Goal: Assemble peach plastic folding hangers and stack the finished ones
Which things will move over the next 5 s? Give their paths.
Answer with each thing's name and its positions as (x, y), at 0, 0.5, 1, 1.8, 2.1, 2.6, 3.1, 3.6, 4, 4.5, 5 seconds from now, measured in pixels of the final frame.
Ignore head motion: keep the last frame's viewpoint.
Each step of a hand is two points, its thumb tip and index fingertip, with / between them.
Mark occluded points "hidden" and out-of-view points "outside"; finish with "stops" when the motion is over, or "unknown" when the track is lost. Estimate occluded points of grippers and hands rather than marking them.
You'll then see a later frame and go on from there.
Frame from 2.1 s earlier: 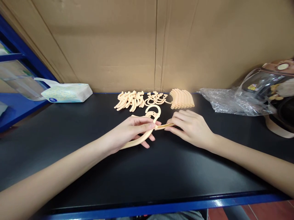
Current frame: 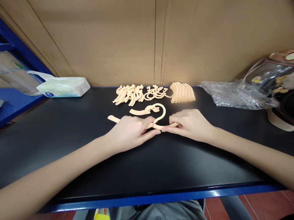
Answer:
peach hanger arm with hook: (140, 125) (138, 123) (138, 122) (165, 131) (166, 129) (167, 128) (165, 128) (166, 125) stops
peach curved hanger arm: (174, 125) (175, 115) (172, 108) (165, 109) (166, 114) (167, 115) (167, 114) (170, 110) (172, 107) (171, 108) (174, 107)
left hand: (157, 130)/(149, 130) (156, 126)/(145, 129) (155, 127)/(147, 128) (154, 131)/(153, 128) (154, 129)/(155, 127) (152, 128)/(156, 129) (154, 131)/(155, 131) (145, 112)/(151, 106) (148, 116)/(150, 111) stops
right hand: (162, 129)/(178, 130) (170, 115)/(171, 111) (169, 124)/(163, 118) (176, 116)/(172, 116) (177, 116)/(169, 114) (173, 115)/(169, 116) (166, 133)/(168, 129) (168, 128)/(170, 129) (167, 127)/(169, 125) (167, 127)/(167, 125) (168, 128)/(165, 127)

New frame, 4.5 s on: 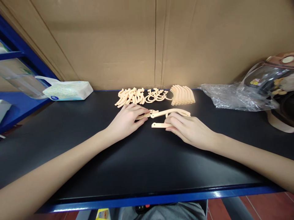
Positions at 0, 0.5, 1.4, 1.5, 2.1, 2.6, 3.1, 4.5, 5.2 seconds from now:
peach hanger arm with hook: (166, 125) (167, 127) (169, 127) (168, 127) (168, 124) (166, 126) (166, 128) (165, 131) (164, 133)
small peach hanger clip: (146, 114) (146, 114) (145, 110) (145, 109) (148, 116) (149, 126) (149, 128) (149, 133) (148, 136)
left hand: (148, 118)/(150, 113) (149, 119)/(150, 114) (142, 110)/(145, 108) (140, 109)/(144, 107) (153, 119)/(144, 125) (156, 130)/(146, 131) (155, 130)/(146, 133) (154, 133)/(145, 135) (155, 136)/(149, 137)
right hand: (168, 128)/(168, 127) (169, 130)/(165, 128) (168, 129)/(161, 125) (168, 129)/(161, 124) (168, 127)/(160, 121) (168, 129)/(159, 122) (168, 131)/(159, 124) (167, 134)/(158, 129) (167, 138)/(159, 129)

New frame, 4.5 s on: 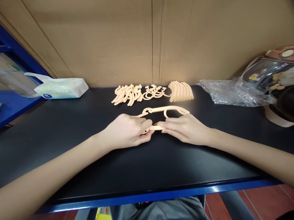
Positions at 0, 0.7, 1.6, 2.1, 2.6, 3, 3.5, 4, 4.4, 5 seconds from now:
peach hanger arm with hook: (163, 128) (162, 130) (163, 127) (161, 129) (158, 130) (159, 130) (159, 133) (149, 142) (142, 143) (138, 125)
peach curved hanger arm: (170, 108) (167, 109) (166, 103) (170, 102) (170, 104) (166, 109) (165, 119) (164, 134) (161, 137) (150, 139)
small peach hanger clip: (146, 130) (145, 133) (147, 110) (149, 114) (155, 124) (149, 126) (152, 122) (151, 127) (149, 125) (149, 123)
small peach hanger clip: (144, 112) (144, 112) (144, 112) (144, 112) (144, 112) (144, 112) (144, 112) (144, 112) (144, 112) (155, 113)
left hand: (152, 130)/(142, 132) (153, 134)/(147, 134) (145, 126)/(148, 127) (142, 125)/(145, 126) (144, 132)/(148, 129) (141, 131)/(151, 128) (146, 124)/(141, 126) (158, 135)/(143, 131) (150, 132)/(142, 130) (142, 125)/(147, 120)
right hand: (165, 131)/(156, 127) (165, 135)/(156, 126) (172, 111)/(165, 109) (171, 112)/(167, 109) (173, 110)/(170, 105) (171, 115)/(167, 109) (169, 124)/(163, 118) (162, 143)/(163, 139) (164, 134)/(163, 132) (167, 116)/(162, 113)

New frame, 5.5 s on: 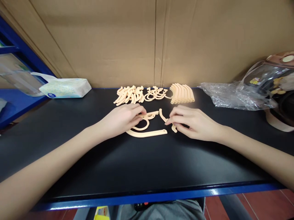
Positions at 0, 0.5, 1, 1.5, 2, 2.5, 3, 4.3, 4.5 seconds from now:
peach hanger arm with hook: (140, 117) (141, 112) (140, 110) (142, 109) (143, 108) (144, 108) (144, 109) (146, 110) (146, 110)
peach curved hanger arm: (148, 134) (148, 132) (149, 131) (151, 126) (151, 123) (152, 122) (152, 123) (154, 125) (153, 126)
small peach hanger clip: (149, 117) (149, 112) (148, 110) hidden hidden hidden hidden hidden hidden
small peach hanger clip: (166, 120) (174, 125) (171, 124) (176, 115) (178, 115) (175, 117) (174, 118) (175, 123) (175, 123)
left hand: (143, 117)/(144, 118) (142, 113)/(143, 113) (156, 138)/(155, 124) (155, 128)/(153, 128) (156, 126)/(153, 127) (156, 124)/(153, 126) (156, 126)/(156, 125) (157, 129)/(157, 132) (157, 129)/(157, 132)
right hand: (177, 124)/(167, 126) (170, 128)/(176, 128) (171, 128)/(172, 128) (171, 119)/(170, 115) (172, 117)/(173, 120) (171, 118)/(172, 123) (168, 121)/(173, 127) (166, 126)/(175, 130) (166, 125)/(176, 128)

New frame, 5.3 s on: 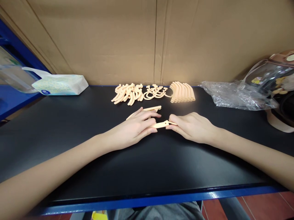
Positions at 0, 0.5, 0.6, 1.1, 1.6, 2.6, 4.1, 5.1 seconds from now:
peach hanger arm with hook: (144, 110) (144, 111) (145, 110) (145, 111) (145, 111) (139, 110) (146, 117) (152, 134)
peach curved hanger arm: (152, 126) (152, 126) (152, 126) (153, 127) (153, 129) (152, 136) (158, 132) (170, 131)
small peach hanger clip: hidden hidden hidden hidden hidden (145, 110) (152, 114) (154, 123)
small peach hanger clip: (175, 123) (174, 126) (174, 126) (175, 127) (175, 129) (157, 125) (161, 124) (166, 125)
right hand: (166, 127)/(174, 126) (167, 127)/(175, 126) (167, 127)/(175, 126) (168, 127)/(176, 130) (168, 129)/(176, 132) (171, 130)/(161, 135) (174, 126)/(160, 123) (173, 118)/(167, 117)

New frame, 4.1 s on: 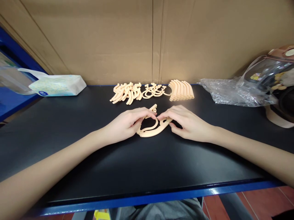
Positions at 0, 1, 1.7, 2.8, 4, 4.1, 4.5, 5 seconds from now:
peach hanger arm with hook: (144, 116) (151, 133) (158, 140) (158, 131) (124, 121) (123, 121) stops
peach curved hanger arm: (158, 130) (169, 129) (163, 121) (160, 111) (124, 108) (124, 108) (123, 106) (122, 106)
small peach hanger clip: (151, 113) (153, 122) (146, 131) (144, 124) (111, 117) (111, 117) stops
small peach hanger clip: (160, 123) (165, 124) (153, 122) (149, 114) (114, 110) (114, 110) stops
left hand: (146, 118)/(157, 120) (146, 127)/(159, 116) (154, 144)/(160, 113) (152, 136)/(156, 106) (120, 124)/(125, 110) (121, 124)/(126, 109) (118, 122)/(126, 107) (119, 121)/(125, 106)
right hand: (173, 124)/(159, 122) (172, 116)/(166, 115) (167, 129)/(158, 126) (166, 119)/(168, 125) (170, 120)/(164, 116) stops

